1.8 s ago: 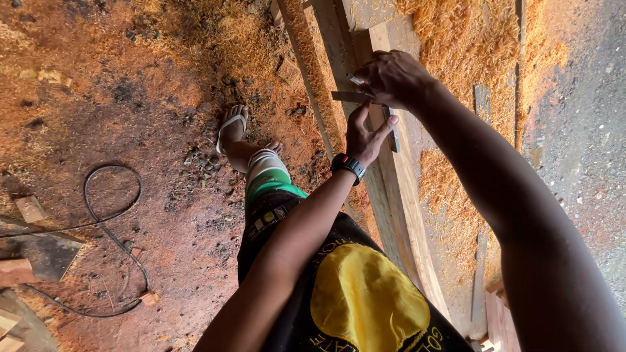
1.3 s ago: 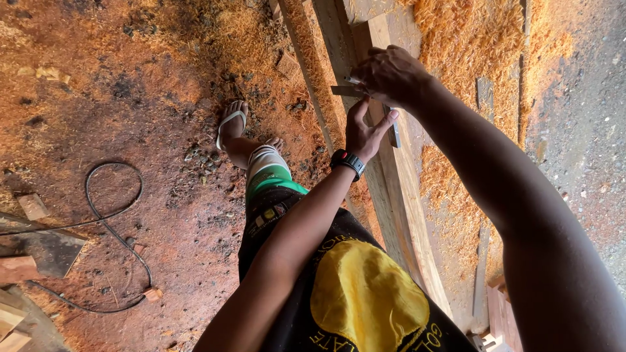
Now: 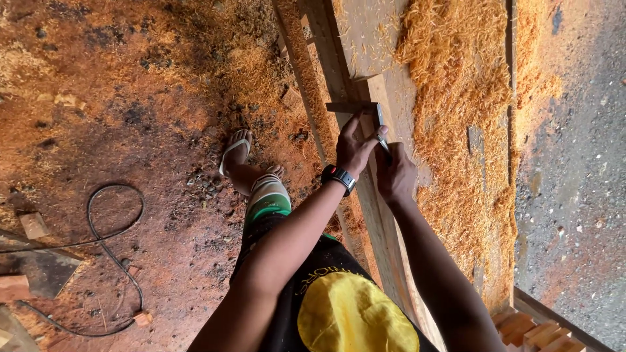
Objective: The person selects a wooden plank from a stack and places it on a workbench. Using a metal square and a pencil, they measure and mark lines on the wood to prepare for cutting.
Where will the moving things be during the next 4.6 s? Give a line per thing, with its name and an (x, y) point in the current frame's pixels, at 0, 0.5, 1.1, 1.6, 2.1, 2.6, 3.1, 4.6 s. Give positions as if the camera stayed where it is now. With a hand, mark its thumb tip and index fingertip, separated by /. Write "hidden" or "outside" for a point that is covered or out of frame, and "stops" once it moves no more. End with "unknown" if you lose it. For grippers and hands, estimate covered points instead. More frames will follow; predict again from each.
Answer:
silver pen: (384, 146) (393, 148) (393, 147) (387, 159) (386, 157) (393, 155) (352, 75) (388, 143)
right hand: (378, 152)/(388, 154) (375, 159)/(393, 152) (370, 159)/(397, 148) (372, 151)/(383, 155) (373, 151)/(383, 155) (381, 150)/(388, 152) (346, 91)/(360, 86) (378, 148)/(387, 149)

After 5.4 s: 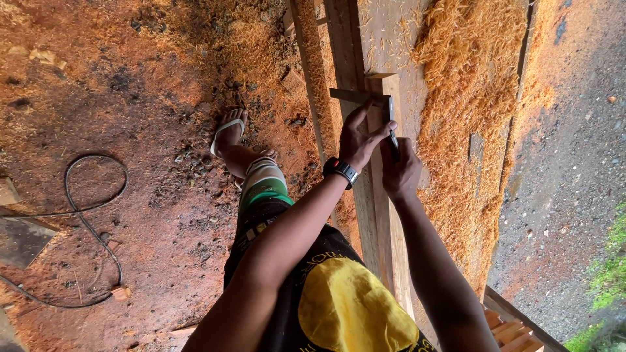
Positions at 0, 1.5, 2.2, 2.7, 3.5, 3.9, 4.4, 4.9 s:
metal try square: (381, 100) (377, 101) (380, 99) (378, 94) (377, 94) (372, 93) (377, 97) (296, 89)
silver pen: (394, 142) (360, 75) (405, 138) (388, 138) (427, 73) (359, 68) (348, 57) (433, 239)
left hand: (396, 122)/(373, 97) (393, 118)/(371, 93) (395, 123)/(371, 99) (399, 112)/(373, 90) (393, 112)/(369, 87) (390, 114)/(370, 88) (393, 116)/(369, 94) (302, 105)/(299, 103)
right hand: (384, 149)/(391, 148) (357, 83)/(362, 72) (379, 146)/(392, 144) (384, 145)/(391, 142) (408, 72)/(409, 83) (354, 75)/(359, 73) (346, 70)/(354, 66) (424, 236)/(415, 246)

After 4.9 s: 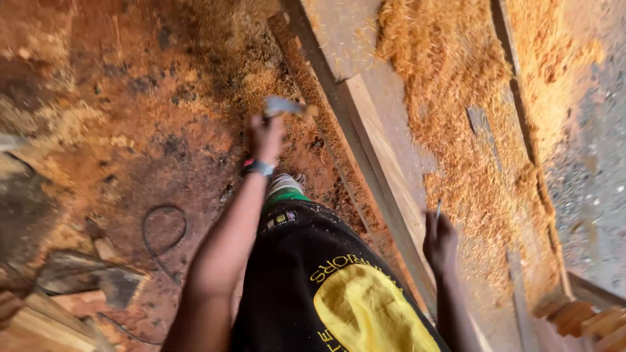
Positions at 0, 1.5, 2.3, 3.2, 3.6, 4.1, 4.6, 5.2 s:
metal try square: (277, 105) (367, 181) (393, 211) outside stops
silver pen: (438, 209) (446, 328) (433, 329) outside outside outside outside outside
left hand: (285, 116)/(283, 115) (366, 163)/(357, 152) (377, 200)/(361, 192) outside outside stops
right hand: (427, 208)/(423, 220) (463, 314)/(442, 304) (451, 325)/(431, 310) outside outside outside outside outside

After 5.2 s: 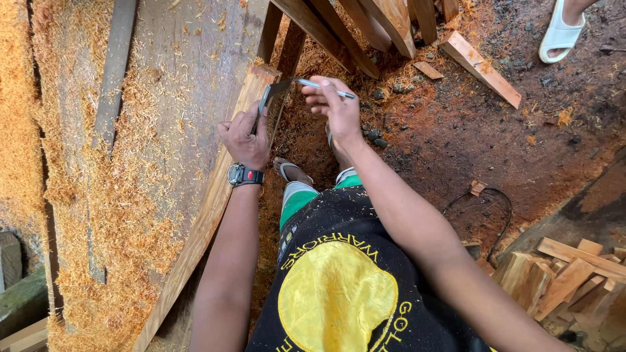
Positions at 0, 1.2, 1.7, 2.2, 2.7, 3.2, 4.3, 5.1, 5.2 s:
metal try square: (268, 94) (109, 236) (109, 236) (109, 236) (109, 236) (123, 216) outside (188, 232) (188, 241)
silver pen: (326, 89) (344, 201) (339, 213) (324, 217) (325, 212) (325, 222) (322, 222) (314, 210) (323, 211)
long wooden plank: (210, 203) (210, 203) (201, 225) (146, 252) (107, 272) outside stops
left hand: (263, 107)/(260, 102) (170, 254)/(149, 249) (189, 255)/(183, 244) (153, 239)/(167, 239) (142, 221)/(145, 226) (142, 200)/(115, 215) outside (235, 223)/(229, 217) (233, 230)/(225, 218)
right hand: (322, 83)/(311, 77) (341, 194)/(337, 188) (333, 208)/(332, 201) (320, 211)/(315, 203) (319, 207)/(314, 200) (312, 212)/(310, 206) (309, 215)/(307, 209) (300, 207)/(297, 204) (309, 208)/(306, 205)

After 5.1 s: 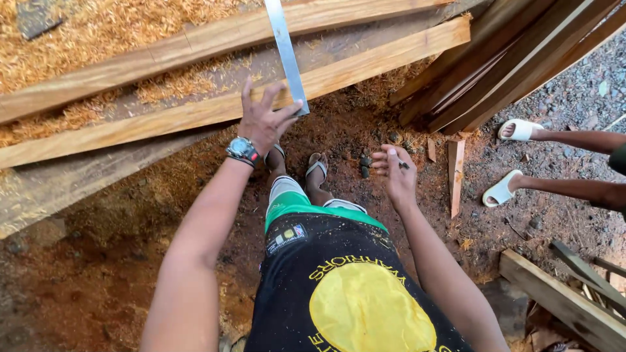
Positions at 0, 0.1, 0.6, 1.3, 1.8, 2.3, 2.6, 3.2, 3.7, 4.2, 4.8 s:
metal try square: (291, 73) (294, 79) (295, 88) (296, 90) (296, 89) (292, 86) (294, 85) (293, 86) (277, 105) stops
silver pen: (399, 161) (400, 169) (394, 175) (390, 172) (366, 141) (326, 100) (325, 99) (337, 110) (356, 113) (321, 100) (266, 81)
right hand: (392, 150)/(382, 146) (393, 157)/(382, 154) (385, 165)/(376, 163) (381, 160)/(369, 158) (363, 136)/(352, 129) (321, 101)/(313, 86) (320, 99)/(312, 84) (330, 104)/(321, 107) (353, 104)/(338, 103) (304, 101)/(305, 100) (257, 85)/(264, 90)

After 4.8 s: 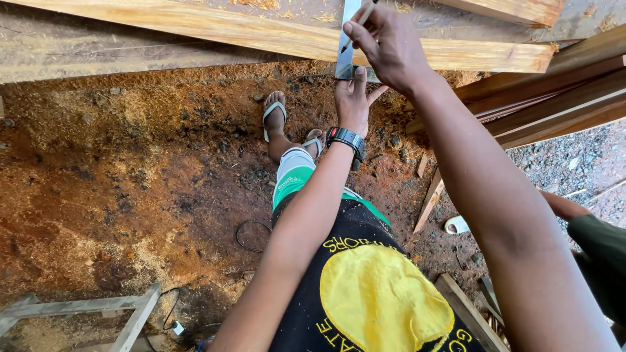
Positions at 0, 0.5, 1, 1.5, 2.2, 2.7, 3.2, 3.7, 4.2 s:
metal try square: (346, 55) (346, 63) (345, 63) (339, 52) (228, 15) (234, 18) (242, 25) (243, 24) (240, 20)
silver pen: (359, 24) (344, 26) (332, 25) (345, 79) (363, 153) (294, 162) (295, 154) (295, 146) (267, 65)
left hand: (358, 68)/(366, 66) (360, 70)/(362, 60) (360, 70)/(356, 58) (353, 71)/(353, 67) (230, 74)/(233, 52) (220, 62)/(228, 40) (230, 64)/(242, 41) (230, 63)/(242, 40) (227, 59)/(240, 38)
right hand: (347, 24)/(350, 35) (329, 36)/(338, 41) (319, 32)/(339, 39) unknown

